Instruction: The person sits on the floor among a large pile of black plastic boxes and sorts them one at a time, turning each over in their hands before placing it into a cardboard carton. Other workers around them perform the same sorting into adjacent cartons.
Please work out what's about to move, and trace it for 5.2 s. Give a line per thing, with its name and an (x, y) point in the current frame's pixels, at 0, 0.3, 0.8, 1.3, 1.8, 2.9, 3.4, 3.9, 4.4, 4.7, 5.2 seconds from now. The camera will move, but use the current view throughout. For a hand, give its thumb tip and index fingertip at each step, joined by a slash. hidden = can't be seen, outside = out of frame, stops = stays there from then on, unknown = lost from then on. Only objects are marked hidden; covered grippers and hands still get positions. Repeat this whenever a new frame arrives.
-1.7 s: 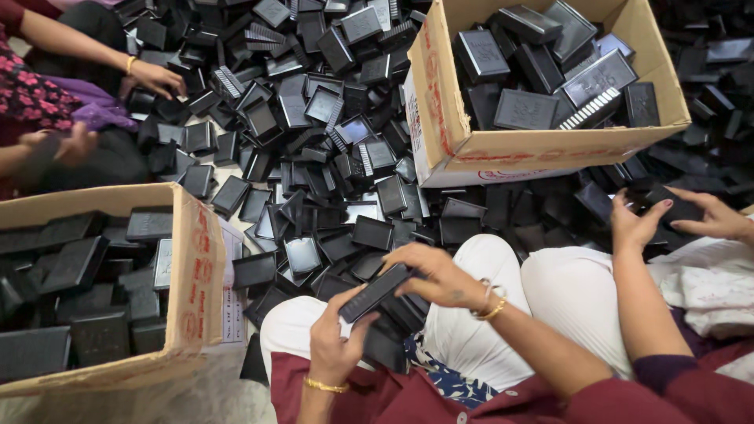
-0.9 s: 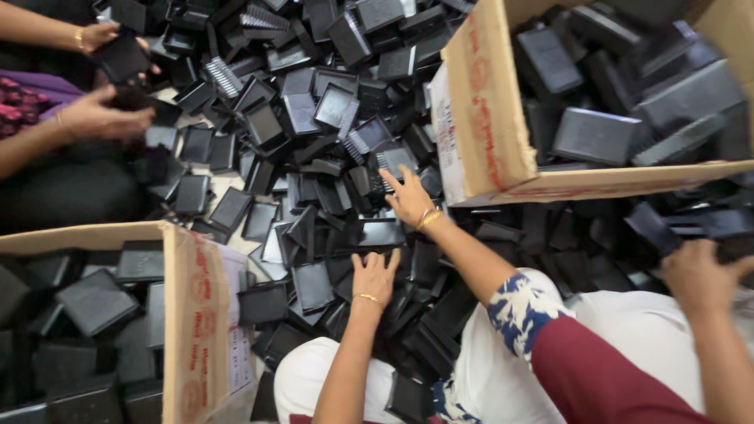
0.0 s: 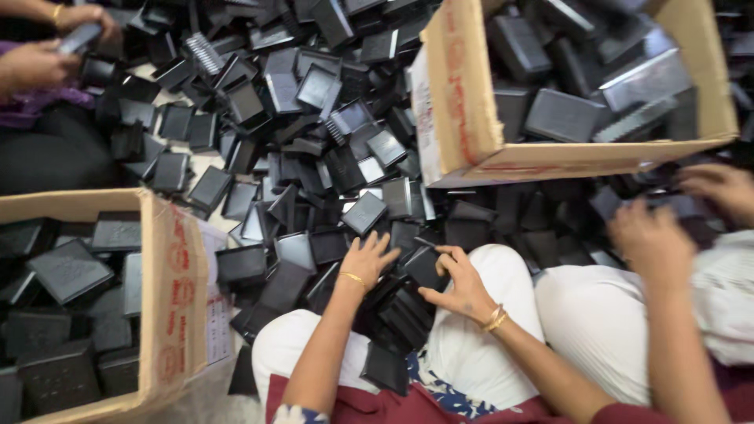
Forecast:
black plastic box: (425, 267) (431, 278) (395, 281) (395, 288) (397, 290) hidden hidden hidden hidden hidden hidden
black plastic box: hidden hidden hidden hidden hidden (335, 247) (351, 288) (296, 334) (345, 324) (345, 337) (360, 336)
left hand: (375, 259)/(391, 245) (381, 265)/(376, 224) (409, 318)/(380, 282) (415, 337)/(387, 290) (396, 315)/(375, 296) (323, 266)/(322, 241) (357, 308)/(318, 256) (294, 348)/(243, 314) (356, 345)/(315, 301) (349, 361)/(305, 319) (366, 370)/(336, 331)
right hand: (423, 292)/(444, 274) (452, 295)/(457, 235) (436, 322)/(425, 249) (434, 306)/(429, 240) (420, 288)/(407, 258) (397, 282)/(387, 266) (396, 297)/(370, 271) (406, 322)/(386, 306) (369, 363)/(340, 293) (370, 368)/(342, 296) (376, 377)/(348, 305)

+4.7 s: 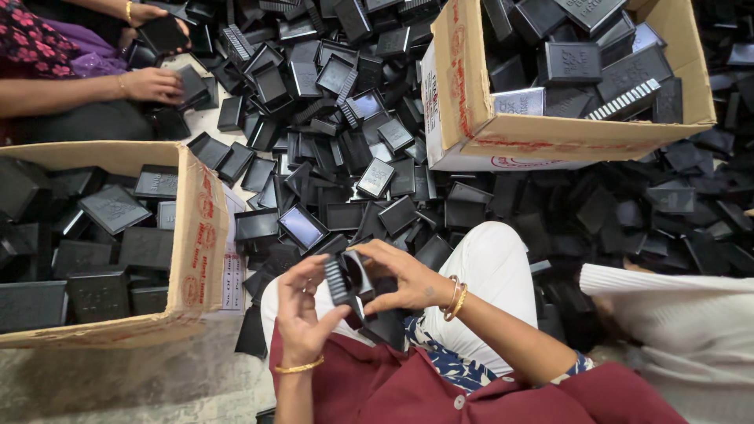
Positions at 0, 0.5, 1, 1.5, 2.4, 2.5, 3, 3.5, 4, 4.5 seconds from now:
black plastic box: (348, 286) (361, 284) (367, 263) hidden hidden hidden hidden hidden hidden hidden
black plastic box: hidden hidden hidden hidden (377, 184) (360, 176) (378, 244) (384, 231) (396, 221) hidden
left hand: (350, 308)/(313, 267) (365, 313)/(340, 275) (354, 289)/(344, 263) (357, 237)/(355, 229) (382, 200)/(371, 181) (358, 192)/(351, 183) (376, 279)/(365, 235) (383, 259)/(361, 223) (370, 252)/(359, 226) (295, 256)/(266, 241)
right hand: (368, 315)/(347, 252) (373, 323)/(352, 257) (396, 255)/(386, 232) (396, 234)/(380, 209) (417, 236)/(399, 211) (412, 233)/(390, 213) (389, 258)/(380, 212) (403, 219)/(396, 184) (420, 222)/(415, 203) (443, 142)/(450, 121)

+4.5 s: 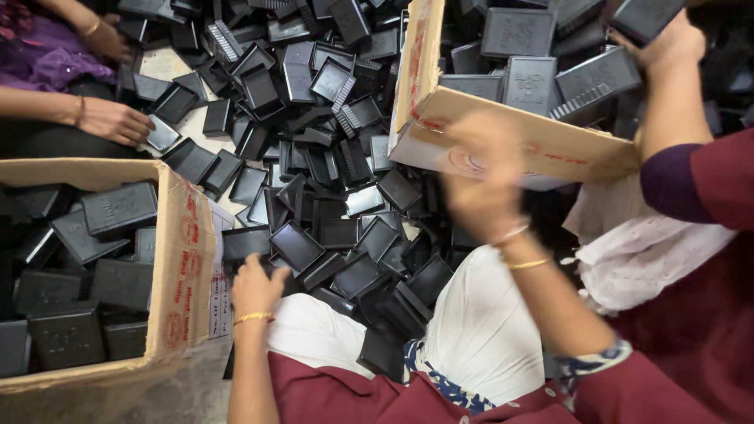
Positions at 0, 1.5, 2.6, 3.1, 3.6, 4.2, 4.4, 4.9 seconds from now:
black plastic box: hidden hidden (379, 241) (392, 241) (409, 257) (388, 272) (399, 260) (508, 129)
left hand: (286, 269)/(254, 253) (351, 318)/(327, 281) (303, 264)/(318, 229) (327, 256)/(305, 218) (334, 288)/(327, 241) (396, 307)/(374, 258) (396, 306)/(376, 263) (329, 249)/(326, 239)
right hand: (449, 162)/(457, 141) (353, 331)/(334, 256) (375, 289)/(375, 255) (407, 262)/(412, 195) (399, 288)/(399, 219) (404, 270)/(411, 216) (425, 233)/(414, 208) (524, 141)/(543, 123)

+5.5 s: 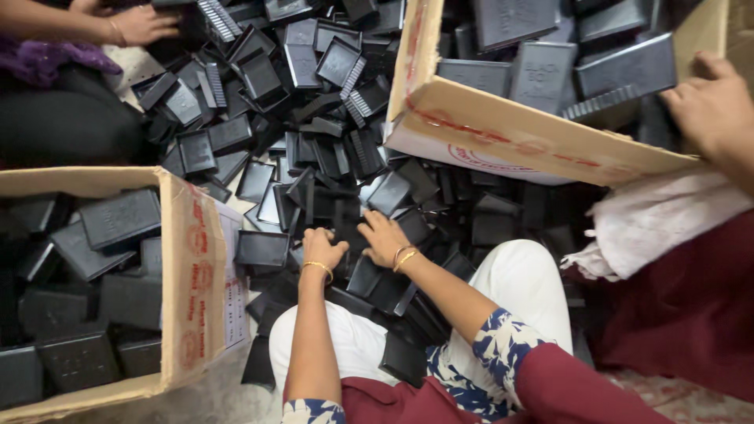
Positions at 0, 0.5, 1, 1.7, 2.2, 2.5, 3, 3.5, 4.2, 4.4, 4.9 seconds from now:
black plastic box: (336, 214) (331, 212) (398, 277) (397, 270) outside (594, 70) stops
left hand: (345, 243)/(329, 235) (345, 234)/(333, 220) (398, 318)/(389, 280) (393, 291)/(370, 266) (335, 300)/(318, 278) (324, 322)/(318, 306) (361, 334)/(358, 316) (343, 325)/(337, 309) (362, 270)/(363, 255) (365, 268)/(358, 244) (405, 282)/(394, 270)
right hand: (365, 253)/(359, 224) (381, 265)/(373, 229) (430, 304)/(416, 228) (415, 279)/(410, 231) (572, 120)/(663, 59) (547, 239)/(565, 219) (541, 252)/(568, 240) (421, 215)/(420, 177) (424, 257)/(417, 240) (452, 270)/(453, 231) (497, 295)/(506, 250)

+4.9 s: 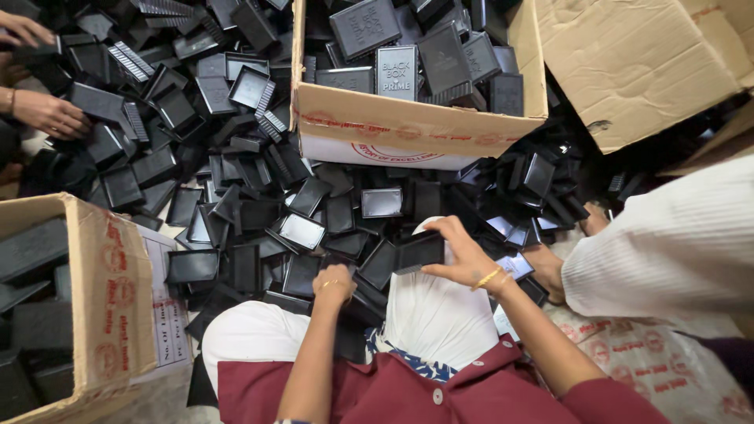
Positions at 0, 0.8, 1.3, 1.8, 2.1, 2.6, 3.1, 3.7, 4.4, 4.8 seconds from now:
black plastic box: (419, 253) (387, 257) (371, 267) (366, 269) (365, 263) (458, 22) (431, 56) hidden hidden hidden
left hand: (355, 283)/(344, 275) (357, 292)/(339, 287) (383, 303)/(363, 261) (387, 315)/(362, 259) (346, 289)/(341, 263) (306, 290)/(282, 269) (310, 312)/(302, 298) (321, 324)/(317, 310) (321, 328)/(318, 314) (327, 350)/(325, 335)
right hand: (426, 271)/(425, 228) (395, 277)/(394, 232) (394, 287)/(381, 229) (392, 293)/(377, 227) (393, 263)/(379, 222) (411, 155)/(444, 98) (391, 297)/(384, 262) (396, 304)/(389, 269) (400, 308)/(394, 272) (446, 300)/(449, 267)

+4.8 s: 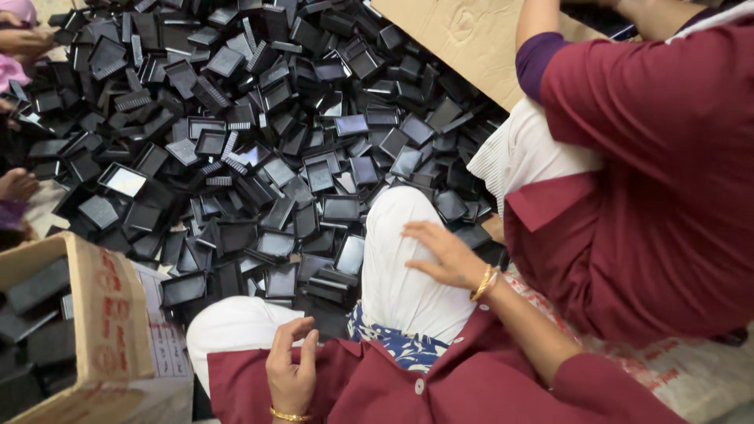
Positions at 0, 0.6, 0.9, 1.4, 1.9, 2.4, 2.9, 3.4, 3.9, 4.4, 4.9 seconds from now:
left hand: (312, 334)/(307, 321) (347, 373)/(342, 354) (364, 378)/(362, 363) (341, 396)/(338, 391) outside outside outside outside outside outside (221, 367)/(213, 359)
right hand: (409, 265)/(403, 235) (449, 255)/(454, 225) (457, 260)/(462, 229) (510, 253)/(501, 221) (494, 249)/(475, 246) (485, 251)/(468, 250) (494, 256)/(470, 248) (477, 251)/(455, 245) (499, 261)/(480, 249) (430, 255)/(421, 243) (380, 195)/(382, 176)

